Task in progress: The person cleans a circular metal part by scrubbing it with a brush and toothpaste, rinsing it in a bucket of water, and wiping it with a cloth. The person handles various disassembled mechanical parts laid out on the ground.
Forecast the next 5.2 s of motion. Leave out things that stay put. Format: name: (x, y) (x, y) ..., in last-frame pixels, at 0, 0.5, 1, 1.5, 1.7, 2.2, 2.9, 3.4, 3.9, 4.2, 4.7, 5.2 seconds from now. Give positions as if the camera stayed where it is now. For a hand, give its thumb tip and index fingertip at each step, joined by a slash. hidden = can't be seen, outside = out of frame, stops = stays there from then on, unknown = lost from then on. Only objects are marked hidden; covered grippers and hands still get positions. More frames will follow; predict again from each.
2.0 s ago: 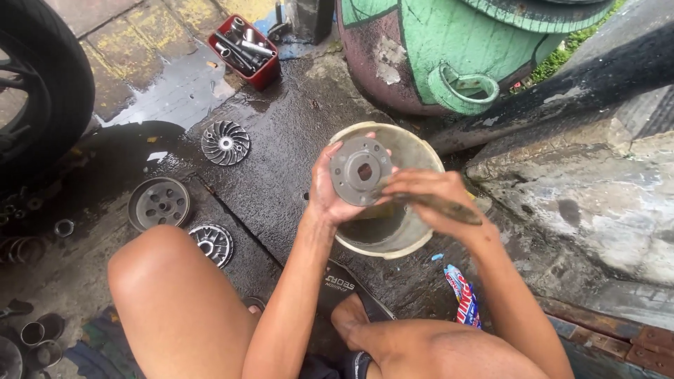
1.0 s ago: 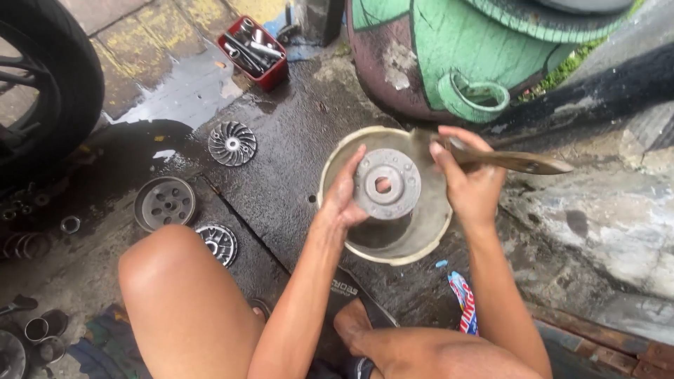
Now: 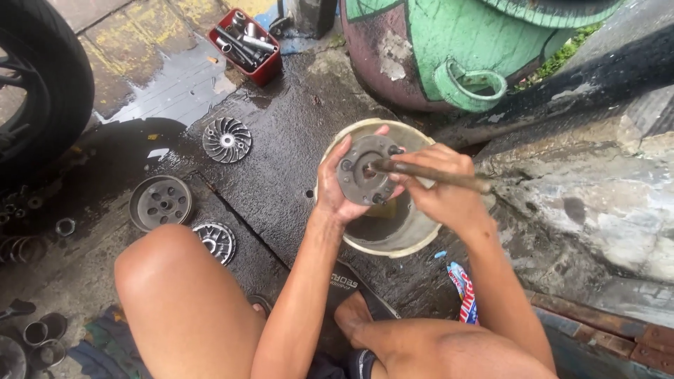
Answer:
round gray metal clutch plate: (369, 169) (365, 175) (365, 172) (361, 166) (365, 169) (373, 171) (342, 161) (362, 168) (379, 175) (389, 178) (385, 175) (374, 165)
dirty wooden-handled brush: (430, 175) (408, 178) (391, 190) (433, 186) (440, 182) (424, 211) hidden hidden hidden hidden hidden hidden
green and yellow sponge: (381, 211) (381, 211) (381, 211) (381, 211) (381, 211) (381, 214) (381, 216) (402, 176) (444, 162) (450, 146) (401, 133) (401, 150)
left hand: (348, 132)/(383, 123) (350, 140)/(382, 135) (347, 142)/(374, 133) (342, 141)/(374, 123) (348, 145)/(379, 125) (354, 147)/(380, 128) (323, 137)/(350, 117) (383, 165)/(365, 157) (380, 193)/(372, 192) (398, 138)/(406, 162) (378, 131)/(387, 150) (357, 126)/(386, 140)
right hand: (391, 177)/(386, 167) (355, 176)/(354, 164) (382, 192)/(370, 175) (418, 172)/(409, 161) (413, 168)/(405, 160) (401, 198)/(382, 193) (364, 223)/(370, 198) (406, 187)/(411, 174) (470, 165)/(453, 130) (436, 152)/(444, 104) (382, 111)/(380, 124) (386, 139)/(385, 145)

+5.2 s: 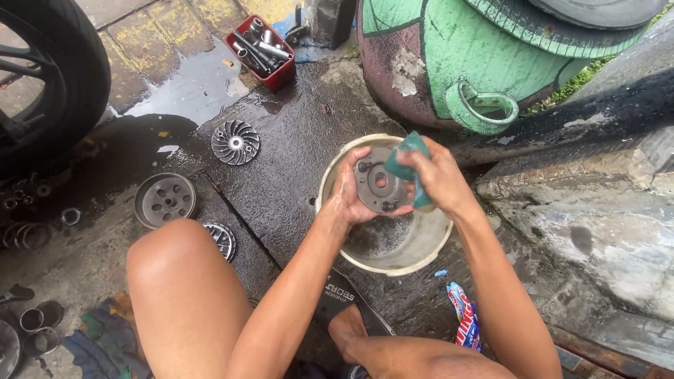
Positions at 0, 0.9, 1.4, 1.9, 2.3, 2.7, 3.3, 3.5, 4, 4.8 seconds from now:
round gray metal clutch plate: (382, 181) (380, 189) (380, 186) (381, 192) (380, 191) (381, 195) (381, 195) (387, 198) (375, 199) (358, 200)
green and yellow sponge: (411, 168) (392, 215) (403, 202) (398, 176) (383, 161) (403, 189) (395, 173) (421, 194) (437, 196) (437, 196)
left hand: (367, 142)/(395, 156) (380, 155)/(393, 154) (375, 151)/(386, 155) (380, 153)/(394, 163) (376, 153)/(393, 166) (384, 155)/(393, 152) (385, 159)/(389, 170) (396, 166)/(393, 168) (383, 193)/(367, 180) (395, 175)/(367, 177)
right hand: (396, 157)/(395, 163) (394, 217)/(396, 216) (406, 212)/(413, 197) (400, 188)/(397, 158) (387, 174)/(393, 161) (397, 168)/(397, 183) (400, 178)/(410, 171) (413, 181)/(416, 188) (418, 205)/(415, 193) (449, 192)/(448, 185)

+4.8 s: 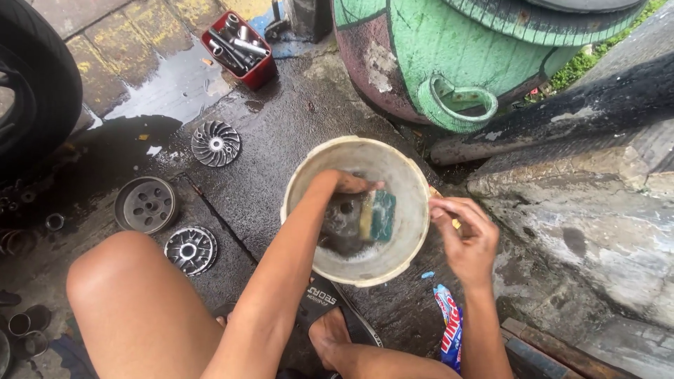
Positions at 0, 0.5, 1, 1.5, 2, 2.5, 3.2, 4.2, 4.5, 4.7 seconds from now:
round gray metal clutch plate: (345, 208) (353, 204) (360, 199) (368, 194) hidden hidden hidden (371, 184) (375, 184) (368, 195)
left hand: (381, 183)/(357, 182) (366, 196)/(358, 190) (367, 184)/(359, 184) (387, 165)/(374, 175) (357, 225)/(350, 203) (367, 209)/(377, 175) (366, 198)/(355, 188) (351, 143)/(380, 154) (355, 141)/(377, 143) (362, 143)/(374, 150)
right hand: (432, 207)/(430, 199) (428, 224)/(437, 202) (422, 219)/(441, 185) (419, 217)/(437, 186) (418, 217)/(436, 185) (415, 219)/(435, 186) (416, 221)/(435, 189) (415, 202)/(413, 193) (406, 203)/(410, 186) (384, 210)/(389, 174)

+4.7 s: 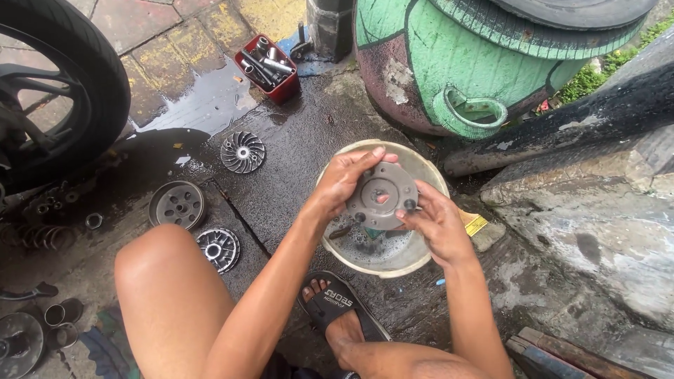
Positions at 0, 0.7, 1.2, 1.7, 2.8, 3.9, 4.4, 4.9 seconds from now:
round gray metal clutch plate: (381, 196) (376, 221) (374, 233) (370, 206) (410, 191) (308, 201) (62, 352) outside
left hand: (377, 148)/(386, 155) (333, 152)/(351, 142) (316, 151)/(337, 139) (314, 151)/(334, 137) (375, 187)/(376, 175) (277, 184)/(299, 173) outside/(10, 341) outside
right hand: (397, 210)/(401, 177) (357, 257)/(365, 242) (363, 248)/(370, 237) (370, 238)/(374, 186) (457, 171)/(425, 173) (349, 177)/(341, 169) (92, 293)/(91, 286) (96, 239)/(105, 241)

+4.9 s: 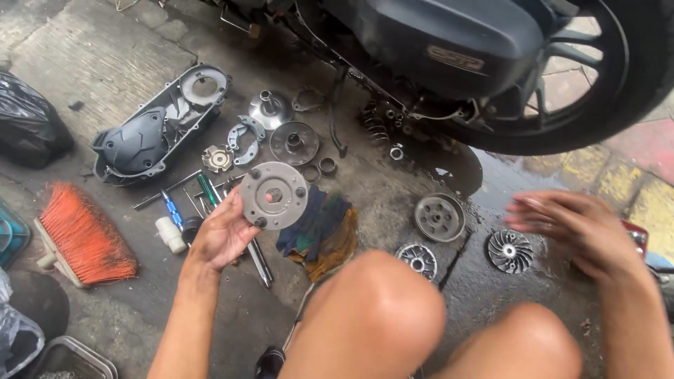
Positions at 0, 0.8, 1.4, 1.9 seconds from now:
round gray metal clutch plate: (273, 196) (273, 178) (248, 170) (245, 169)
left hand: (241, 204)/(254, 178) (275, 185)/(274, 169) (257, 182)/(256, 169) (248, 185)/(252, 168)
right hand: (537, 200)/(521, 198) (290, 157)/(298, 169) (272, 175)/(274, 169) (272, 176)/(272, 173)

